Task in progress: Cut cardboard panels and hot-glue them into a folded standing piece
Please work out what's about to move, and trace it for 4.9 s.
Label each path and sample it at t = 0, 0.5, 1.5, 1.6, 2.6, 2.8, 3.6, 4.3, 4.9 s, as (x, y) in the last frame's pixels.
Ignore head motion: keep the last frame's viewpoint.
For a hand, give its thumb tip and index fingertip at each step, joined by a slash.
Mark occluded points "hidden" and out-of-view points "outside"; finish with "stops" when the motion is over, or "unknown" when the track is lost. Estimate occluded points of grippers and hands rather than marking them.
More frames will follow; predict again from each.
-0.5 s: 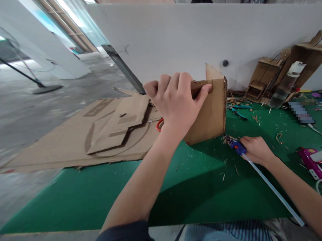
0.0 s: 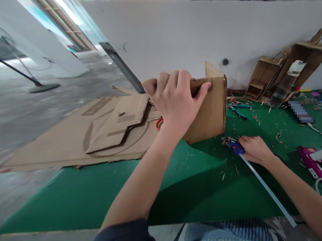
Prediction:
blue hot glue gun: (235, 147) (236, 146) (236, 146) (237, 145) (238, 145) (238, 144) (237, 142) (239, 140) (238, 139)
right hand: (238, 146)/(242, 146) (238, 145)/(241, 146) (239, 145)/(243, 146) (239, 144)/(242, 145) (240, 144)/(243, 144) (239, 142)/(240, 141) (239, 140)/(241, 141) (239, 138)/(239, 134) (239, 137)/(238, 134)

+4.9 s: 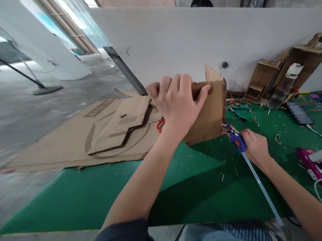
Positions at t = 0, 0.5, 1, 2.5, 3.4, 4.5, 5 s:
folded cardboard piece: (207, 112) (208, 113) (208, 113) (207, 112) (206, 113) (188, 76) (200, 58)
blue hot glue gun: (237, 141) (237, 140) (241, 138) (252, 127) (250, 126) (245, 122) (247, 121)
left hand: (207, 89)/(197, 88) (206, 89)/(197, 88) (207, 88)/(196, 89) (206, 88)/(197, 89) (204, 90)/(196, 88) (156, 64)/(144, 72) (164, 49)/(161, 59)
right hand: (238, 138)/(238, 136) (238, 138)/(237, 134) (235, 140)/(237, 135) (244, 127)/(241, 134) (251, 135)/(252, 128) (248, 127)/(248, 119) (249, 126)/(250, 117)

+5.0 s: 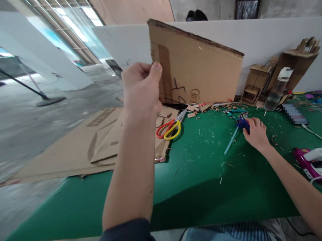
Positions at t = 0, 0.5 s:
right hand: (245, 129)/(246, 119) (241, 126)/(246, 112)

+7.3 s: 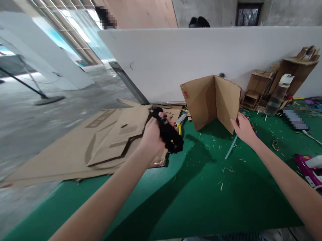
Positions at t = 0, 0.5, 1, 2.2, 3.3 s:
black yarn bundle: (168, 131) (196, 153) (199, 153) (199, 153) (197, 137)
left hand: (165, 112)/(166, 116) (196, 129)/(192, 135) (200, 117)/(198, 110) (193, 139)/(182, 142) unknown
right hand: (232, 120)/(231, 116) (233, 124)/(232, 123) (234, 122)/(232, 122) (222, 147)/(221, 138) (243, 133)/(241, 128)

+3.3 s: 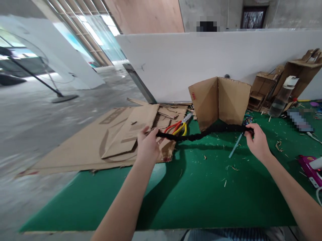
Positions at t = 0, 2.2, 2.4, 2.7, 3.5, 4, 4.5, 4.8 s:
black yarn bundle: (202, 135) (203, 139) (204, 141) (220, 143) (206, 148) (224, 143) (224, 134) (232, 138)
right hand: (247, 132)/(245, 128) (232, 143)/(225, 142) (230, 143)/(227, 143) (231, 137)/(232, 138) (230, 143)/(228, 130) (241, 130)/(241, 128) (259, 121)/(262, 123) (237, 134)/(238, 124)

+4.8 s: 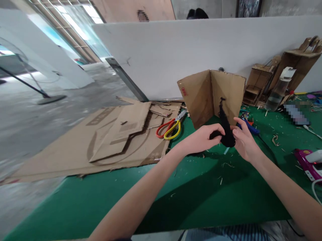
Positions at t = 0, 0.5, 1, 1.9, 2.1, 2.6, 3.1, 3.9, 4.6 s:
black yarn bundle: (226, 135) (229, 146) (231, 147) (222, 149) (222, 150) (223, 150) (221, 150) (234, 144) (225, 127)
left hand: (222, 139)/(225, 138) (220, 122)/(216, 118) (213, 125)/(214, 124) (214, 124)/(216, 125) (211, 120)/(213, 123) (208, 120)/(207, 123) (205, 123)/(192, 133) (216, 122)/(212, 111) (210, 115)/(203, 121)
right hand: (231, 131)/(233, 121) (225, 138)/(228, 128) (229, 134)/(228, 127) (233, 139)/(225, 133) (231, 140)/(225, 129) (232, 143)/(227, 141) (228, 151)/(227, 150) (233, 128)/(223, 132) (233, 128)/(231, 132)

